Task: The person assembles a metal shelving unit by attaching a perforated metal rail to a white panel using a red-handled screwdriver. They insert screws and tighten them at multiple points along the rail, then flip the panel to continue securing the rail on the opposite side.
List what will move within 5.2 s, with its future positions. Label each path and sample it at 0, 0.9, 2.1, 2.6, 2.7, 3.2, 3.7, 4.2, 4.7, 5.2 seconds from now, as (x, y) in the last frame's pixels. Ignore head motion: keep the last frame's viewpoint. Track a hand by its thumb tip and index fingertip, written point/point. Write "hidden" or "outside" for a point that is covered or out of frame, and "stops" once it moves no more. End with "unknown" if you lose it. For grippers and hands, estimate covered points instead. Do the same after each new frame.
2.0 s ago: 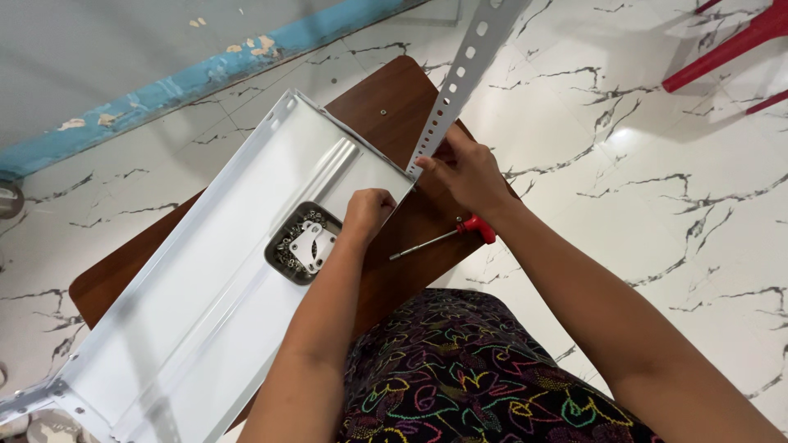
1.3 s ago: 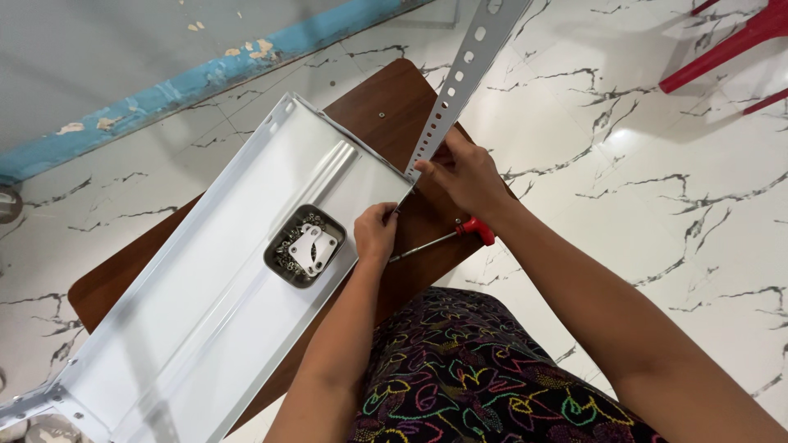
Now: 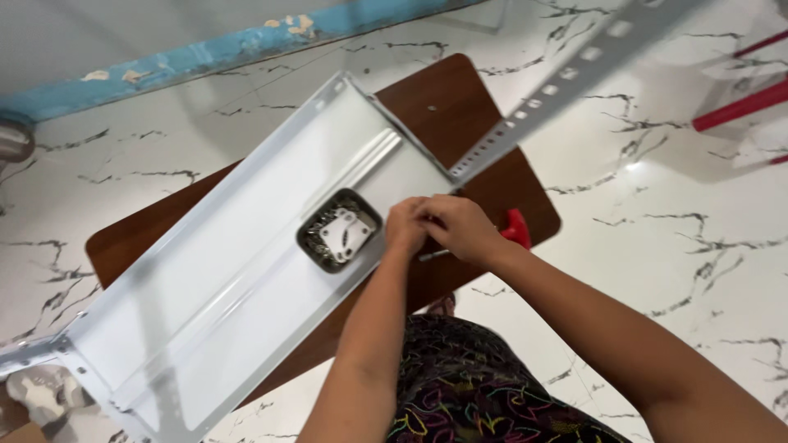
red T-handle screwdriver: (512, 230) (512, 230) (512, 230) (512, 230) (512, 230) (512, 230) (512, 230) (512, 230) (501, 251) (512, 263)
left hand: (429, 210)/(427, 207) (449, 215)/(448, 210) (437, 214)/(434, 208) (437, 214)/(433, 210) (436, 214)/(433, 210) (436, 214)/(432, 209) (434, 213)/(431, 208) (435, 213)/(432, 208) (431, 209)/(427, 204) (430, 209)/(426, 203)
right hand: (423, 225)/(418, 216) (369, 221)/(375, 224) (444, 218)/(445, 214) (442, 216)/(441, 214) (443, 215)/(442, 213) (451, 231)/(442, 217) (451, 232)/(443, 218) (467, 232)/(459, 215) (523, 276)/(500, 256) (522, 292)/(519, 276)

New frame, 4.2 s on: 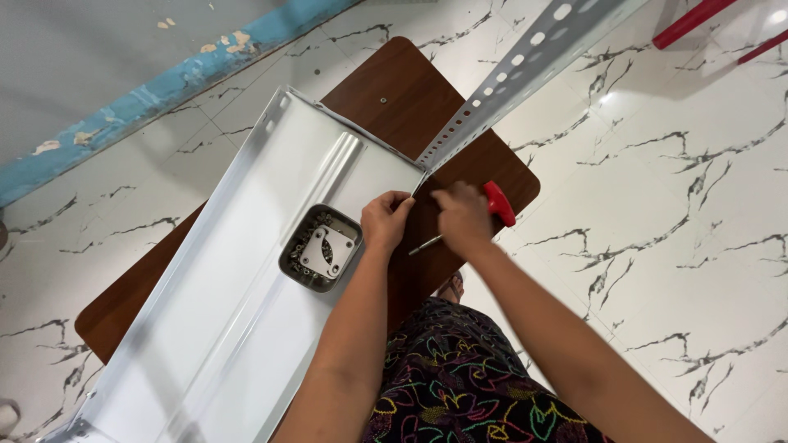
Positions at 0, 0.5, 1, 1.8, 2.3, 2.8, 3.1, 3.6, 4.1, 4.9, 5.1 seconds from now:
red T-handle screwdriver: (495, 206) (481, 224) (492, 233) (479, 232) (478, 230) (475, 230) stops
left hand: (410, 200)/(406, 196) (405, 197)/(400, 193) (405, 197)/(399, 192) (403, 196)/(398, 192) (402, 196)/(394, 194) (399, 194)/(391, 191) (402, 194)/(393, 191) (402, 194)/(394, 193) (401, 199)/(394, 190) (402, 200)/(390, 195) (402, 200)/(390, 196)
right hand: (446, 211)/(434, 196) (512, 241)/(485, 227) (513, 258)/(506, 242) (506, 239)/(510, 223) (509, 240)/(503, 225) (501, 244)/(498, 232) (501, 242)/(503, 231) (500, 240)/(501, 236) (503, 237)/(496, 237) (503, 247)/(498, 239) (506, 239)/(499, 238)

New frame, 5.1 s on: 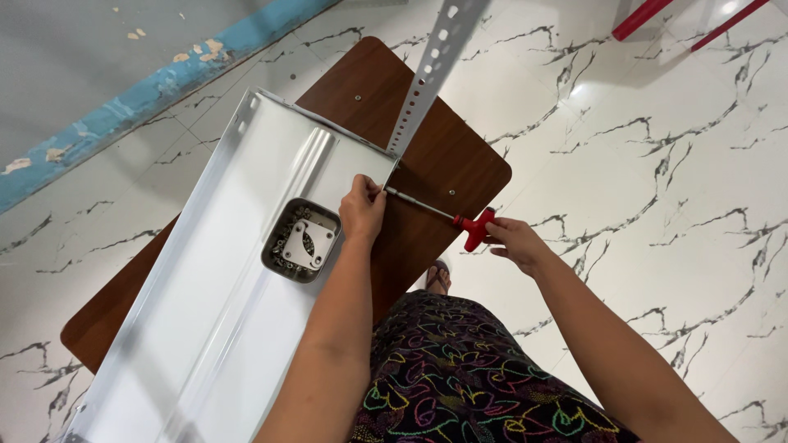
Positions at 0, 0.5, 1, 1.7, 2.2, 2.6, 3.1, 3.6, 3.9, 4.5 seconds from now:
red T-handle screwdriver: (451, 218) (454, 215) (451, 221) (453, 215) (453, 220) (449, 219) (453, 219) (454, 215) (457, 209) (438, 200)
right hand: (488, 225)/(482, 225) (484, 227)/(478, 230) (484, 229)/(478, 231) (492, 225)/(485, 226) (488, 223)/(485, 223) (482, 240)/(480, 229) (487, 222)/(475, 237) (488, 211)/(476, 235) (493, 203)/(481, 227) (463, 191)/(465, 183)

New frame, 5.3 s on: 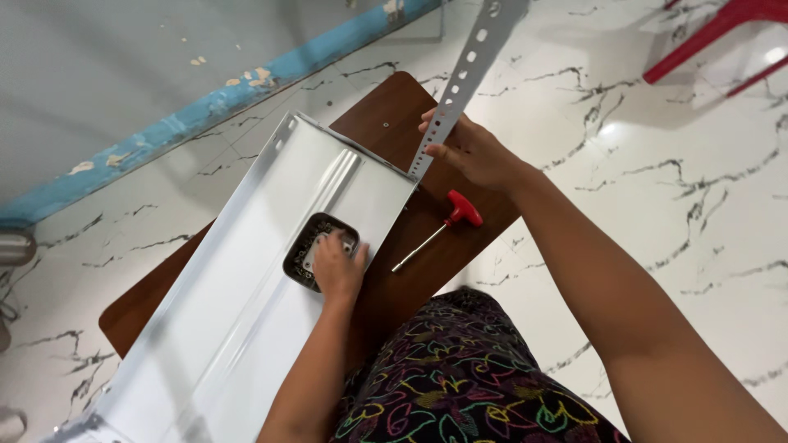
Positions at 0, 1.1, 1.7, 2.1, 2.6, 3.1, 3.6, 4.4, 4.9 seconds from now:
steel tin of hardware: (319, 251) (455, 185) (441, 170) stops
perforated gray metal rail: (465, 79) (434, 101) (368, 179) (333, 244) (334, 385) outside outside outside outside
white metal shelf panel: (259, 290) (259, 290) (259, 290) (259, 290) (259, 290) (259, 290) (300, 291) (294, 287) (301, 286)
left hand: (365, 247)/(343, 235) (476, 191)/(478, 181) (440, 213)/(408, 243) (400, 229)/(399, 252) (420, 266)/(408, 300) (424, 275)/(422, 297) (408, 298)/(413, 319) (418, 353)/(429, 350) (391, 328)/(417, 335)
right hand: (429, 150)/(427, 122) (396, 181)/(376, 149) (424, 225)/(391, 210) (436, 218)/(397, 212) (432, 164)/(409, 168) (382, 174)/(361, 185) (385, 207)/(383, 228) (387, 220)/(392, 241) (399, 210)/(394, 208)

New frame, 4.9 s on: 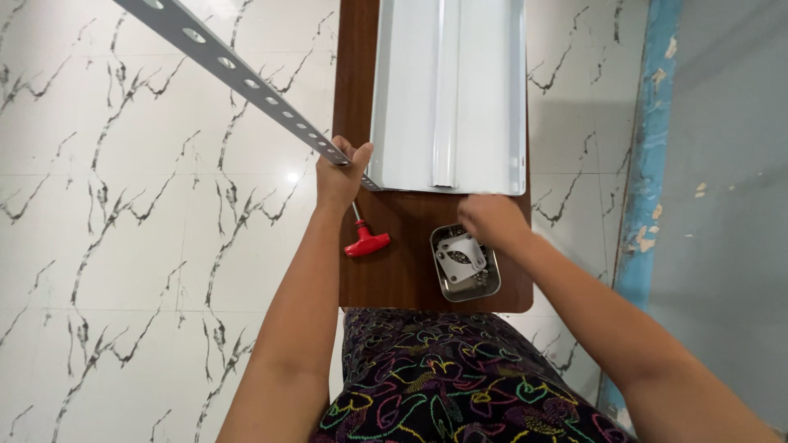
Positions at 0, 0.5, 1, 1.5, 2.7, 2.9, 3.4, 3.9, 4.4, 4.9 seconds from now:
perforated gray metal rail: (246, 82) (224, 75) (275, 85) (270, 88) (298, 93) (288, 88) (229, 84) (272, 80) (219, 83) (251, 79)
flat metal corner bracket: hidden hidden hidden (464, 267) (478, 194) (447, 192) (393, 195) (387, 187) stops
left hand: (367, 147)/(348, 164) (363, 154)/(347, 173) (368, 156)/(353, 170) (364, 152)/(345, 169) (381, 154)/(358, 165) (392, 168)/(363, 173) (378, 191)/(372, 171) (379, 188)/(374, 166) (369, 186)/(367, 177) (376, 190)/(371, 178)
right hand: (460, 221)/(465, 218) (463, 263)/(461, 251) (467, 266)/(451, 249) (461, 264)/(459, 251) (471, 203)/(478, 199) (449, 205)/(452, 204) (401, 195)/(399, 180) (389, 189)/(390, 187) (391, 188)/(391, 189) (399, 192)/(395, 189)

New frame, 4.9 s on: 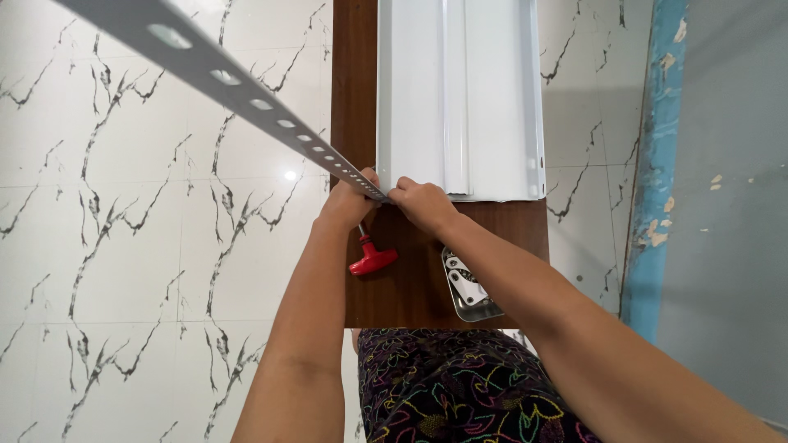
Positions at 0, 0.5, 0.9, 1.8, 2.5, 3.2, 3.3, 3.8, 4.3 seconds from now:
perforated gray metal rail: (240, 91) (255, 92) (209, 106) (213, 109) (186, 107) (156, 121) (154, 122) (171, 113) (194, 117)
left hand: (377, 201)/(371, 188) (385, 202)/(375, 185) (373, 206)/(362, 193) (368, 207)/(357, 195) stops
right hand: (401, 201)/(397, 199) (397, 199)/(397, 192) (459, 215)/(458, 211) (464, 251)/(467, 255) (418, 210)/(416, 203) (377, 198)/(367, 196) (375, 197)/(365, 194) (374, 204)/(372, 198) (381, 207)/(373, 201)

